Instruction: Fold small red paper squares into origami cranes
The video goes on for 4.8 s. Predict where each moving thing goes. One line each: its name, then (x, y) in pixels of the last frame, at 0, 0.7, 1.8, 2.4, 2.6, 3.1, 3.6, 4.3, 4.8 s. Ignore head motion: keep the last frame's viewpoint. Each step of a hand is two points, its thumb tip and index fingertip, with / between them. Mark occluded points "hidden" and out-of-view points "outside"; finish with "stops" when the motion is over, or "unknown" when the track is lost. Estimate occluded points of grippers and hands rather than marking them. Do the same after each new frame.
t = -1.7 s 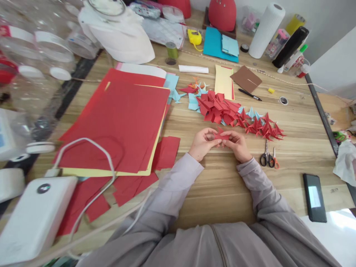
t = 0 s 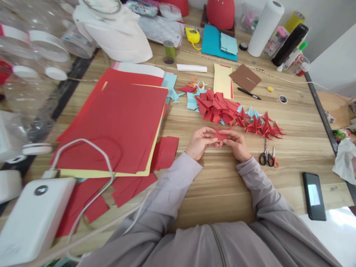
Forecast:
left hand: (220, 139)/(215, 133) (220, 136)/(216, 133) (223, 140)/(219, 133) (223, 140)/(218, 138) (224, 140)/(220, 136) (223, 138)/(220, 138) (224, 143)/(223, 141) (221, 139)/(221, 139) (221, 138)/(218, 138)

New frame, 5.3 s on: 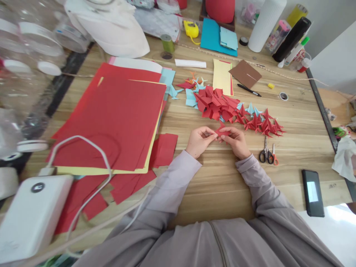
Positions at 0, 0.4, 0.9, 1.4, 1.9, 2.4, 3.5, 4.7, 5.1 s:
left hand: (220, 135)/(216, 135) (221, 135)/(216, 135) (220, 134)/(215, 135) (218, 134)/(207, 132) (220, 136)/(210, 131) (220, 135)/(209, 130) (222, 137)/(212, 130) (221, 135)/(218, 129) (219, 131)/(218, 127)

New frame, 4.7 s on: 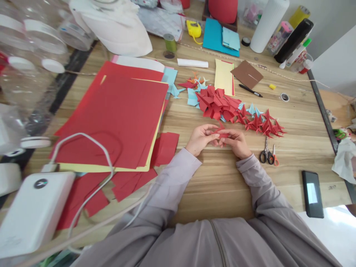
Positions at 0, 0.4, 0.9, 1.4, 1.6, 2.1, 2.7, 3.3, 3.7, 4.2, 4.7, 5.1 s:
left hand: (222, 135)/(219, 129) (220, 131)/(219, 127) (222, 134)/(219, 126) (218, 128)/(218, 123) (218, 128)/(216, 122) (221, 136)/(218, 122) (218, 131)/(217, 119) (222, 134)/(217, 119) (221, 134)/(218, 119) (219, 133)/(216, 121) (222, 136)/(217, 122) (219, 134)/(216, 123)
right hand: (220, 140)/(217, 132) (221, 139)/(218, 131) (222, 138)/(219, 131) (224, 136)/(220, 131) (224, 139)/(220, 136) (225, 134)/(223, 129) (221, 133)/(222, 126) (221, 134)/(223, 128) (221, 134)/(223, 128) (220, 135)/(221, 130) stops

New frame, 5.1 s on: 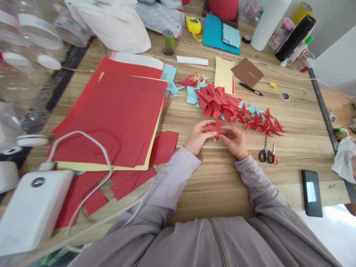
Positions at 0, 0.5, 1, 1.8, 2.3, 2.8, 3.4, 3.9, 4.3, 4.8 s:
left hand: (219, 133)/(216, 122) (217, 126)/(217, 124) (221, 131)/(218, 129) (223, 133)/(220, 131) (222, 130)/(218, 131) (223, 133)/(219, 131) (222, 132)/(218, 131) stops
right hand: (218, 135)/(220, 130) (219, 134)/(218, 132) (221, 132)/(223, 133) (221, 130)/(226, 133) (221, 129)/(227, 133) (221, 130)/(227, 133) (221, 129)/(226, 133) (222, 129)/(226, 131) (220, 131)/(222, 136) (220, 130)/(223, 136)

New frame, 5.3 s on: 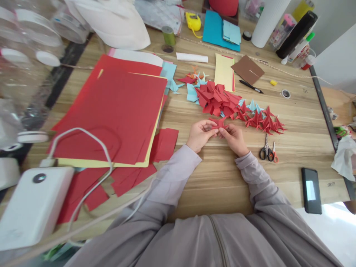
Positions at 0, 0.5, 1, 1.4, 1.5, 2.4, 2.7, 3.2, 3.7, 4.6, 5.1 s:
left hand: (221, 130)/(217, 126) (221, 132)/(218, 127) (221, 130)/(218, 126) (222, 131)/(219, 128) (222, 132)/(220, 130) (222, 132)/(220, 127) (219, 128)/(219, 122) (223, 131)/(223, 123) (220, 128)/(221, 122) stops
right hand: (220, 128)/(221, 133) (222, 129)/(221, 133) (222, 128)/(223, 133) (224, 128)/(222, 134) (221, 130)/(221, 134) (221, 130)/(221, 133) (224, 129)/(221, 134) (224, 126)/(222, 134) (221, 128)/(223, 126) (219, 131)/(220, 130) (221, 130)/(221, 129)

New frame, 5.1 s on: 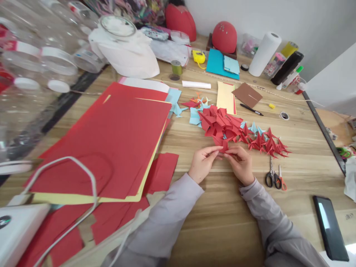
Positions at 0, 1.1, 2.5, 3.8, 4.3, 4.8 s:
left hand: (221, 151)/(224, 147) (224, 153)/(216, 153) (223, 149)/(223, 149) stops

